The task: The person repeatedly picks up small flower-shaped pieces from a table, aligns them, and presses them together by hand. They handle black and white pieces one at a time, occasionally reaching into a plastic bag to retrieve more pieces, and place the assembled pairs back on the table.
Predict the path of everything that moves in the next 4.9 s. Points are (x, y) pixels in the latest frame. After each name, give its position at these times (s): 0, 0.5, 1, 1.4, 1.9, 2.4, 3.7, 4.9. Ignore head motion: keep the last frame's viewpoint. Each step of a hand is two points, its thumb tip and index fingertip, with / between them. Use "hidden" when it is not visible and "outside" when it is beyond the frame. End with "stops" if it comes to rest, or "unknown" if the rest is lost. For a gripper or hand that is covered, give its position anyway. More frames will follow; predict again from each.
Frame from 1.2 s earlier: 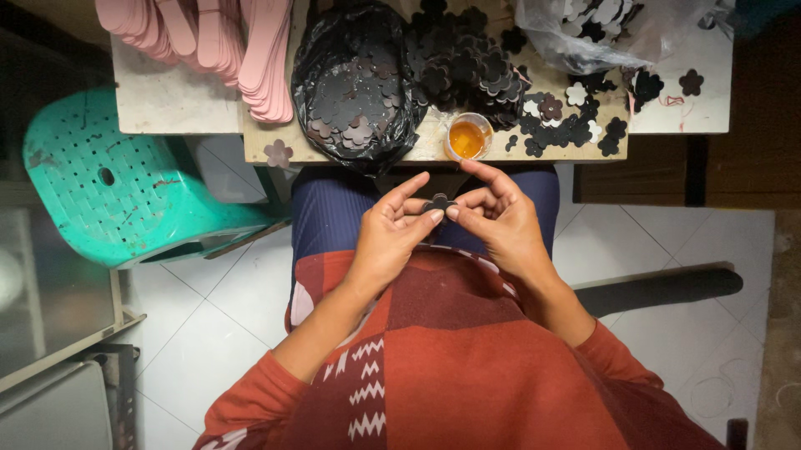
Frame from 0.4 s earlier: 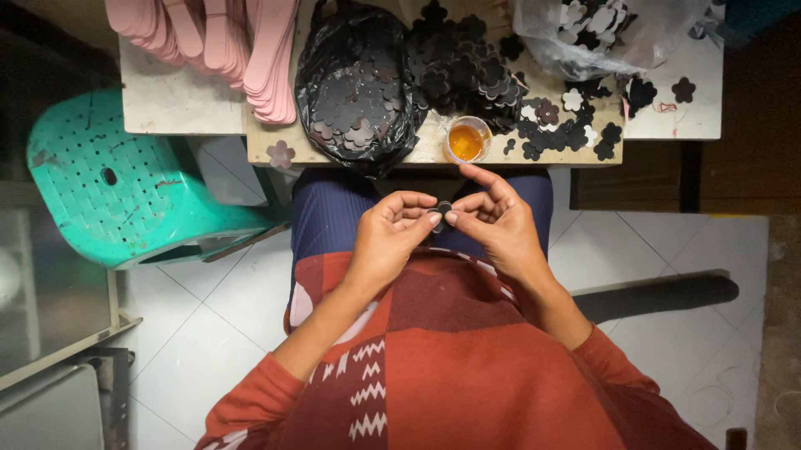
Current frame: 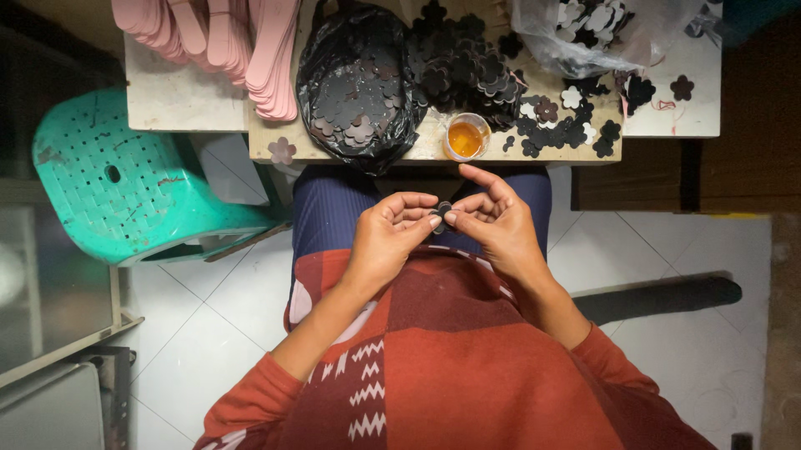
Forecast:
black flower-shaped piece pair: (442, 210) (433, 192) (438, 184) (442, 187) (442, 182) (426, 161) hidden hidden
left hand: (433, 219)/(433, 202) (427, 203)/(423, 179) (433, 196)/(429, 169) (430, 190)/(427, 170) (436, 188)/(431, 168) (418, 164)/(413, 148) (389, 200)/(391, 189) (470, 286)/(484, 272)
right hand: (453, 216)/(463, 169) (448, 199)/(456, 154) (449, 190)/(462, 140) (443, 198)/(460, 149) (447, 193)/(464, 147) (436, 172)/(453, 133) (501, 143)/(528, 109) (529, 153)/(565, 106)

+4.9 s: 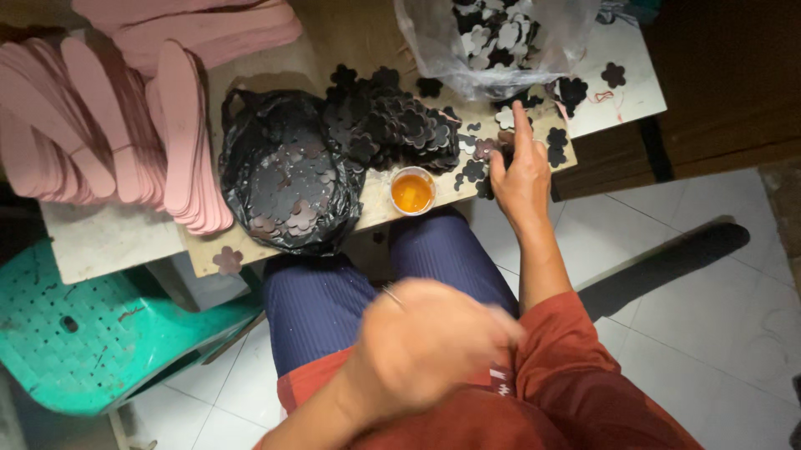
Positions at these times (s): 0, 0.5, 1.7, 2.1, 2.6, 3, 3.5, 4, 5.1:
black flower piece with white back: hidden (502, 129) (516, 134) (522, 138) (529, 142) (433, 219) (389, 242) (382, 235) (394, 231)
left hand: (473, 337)/(484, 319) (497, 363)/(517, 346) (308, 264)/(323, 267) (312, 265)/(326, 265) (319, 263)/(332, 264) (425, 235)/(418, 214) (377, 240)/(382, 233) (381, 239)/(369, 217) (380, 237)/(373, 210)
right hand: (496, 157)/(518, 102) (503, 137)/(549, 81) (506, 131)/(544, 87) (488, 131)/(535, 82) (525, 145)/(591, 121) (453, 220)/(485, 160) (409, 203)/(417, 175) (410, 209)/(425, 184) (490, 259)/(484, 245)

